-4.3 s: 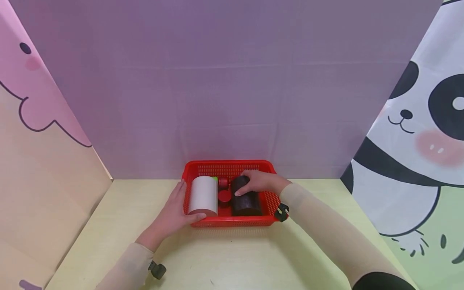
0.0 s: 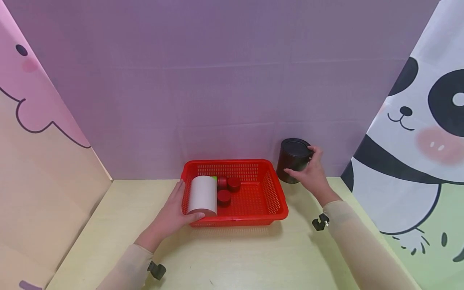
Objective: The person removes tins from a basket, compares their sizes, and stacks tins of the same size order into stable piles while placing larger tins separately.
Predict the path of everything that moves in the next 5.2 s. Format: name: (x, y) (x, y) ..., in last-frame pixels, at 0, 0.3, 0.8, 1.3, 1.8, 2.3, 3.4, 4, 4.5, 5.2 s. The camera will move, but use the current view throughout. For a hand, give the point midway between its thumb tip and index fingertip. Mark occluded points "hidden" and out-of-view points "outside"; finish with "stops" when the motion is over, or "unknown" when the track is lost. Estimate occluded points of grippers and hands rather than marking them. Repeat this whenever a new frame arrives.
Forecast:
large black tin: (294, 160) (290, 164) (288, 168) stops
right hand: (303, 158) (300, 162) (298, 165) (297, 169) (297, 170) (299, 168) (300, 163) (289, 158) (264, 161) (245, 163)

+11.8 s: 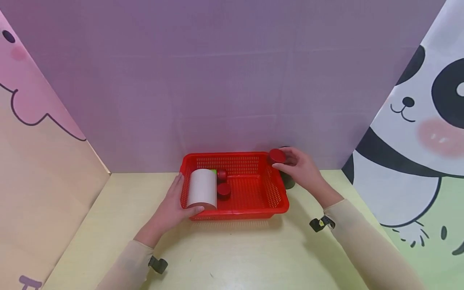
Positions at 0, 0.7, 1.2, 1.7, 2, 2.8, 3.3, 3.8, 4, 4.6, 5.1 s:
small red round tin: (277, 157) (290, 167) (294, 173) (295, 178) (296, 179) (295, 185) (293, 187) stops
right hand: (283, 158) (296, 168) (300, 174) (302, 179) (302, 180) (300, 184) stops

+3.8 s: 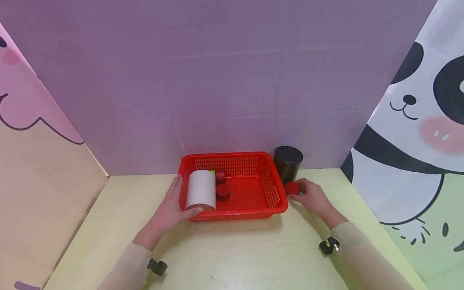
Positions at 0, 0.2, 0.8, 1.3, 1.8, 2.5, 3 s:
right hand: (298, 189) (298, 189) (298, 190) (298, 187) (301, 178) (279, 167) (254, 170)

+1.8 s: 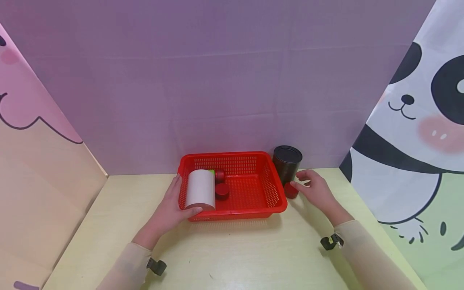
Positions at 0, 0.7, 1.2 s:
right hand: (300, 178) (279, 167) (253, 170)

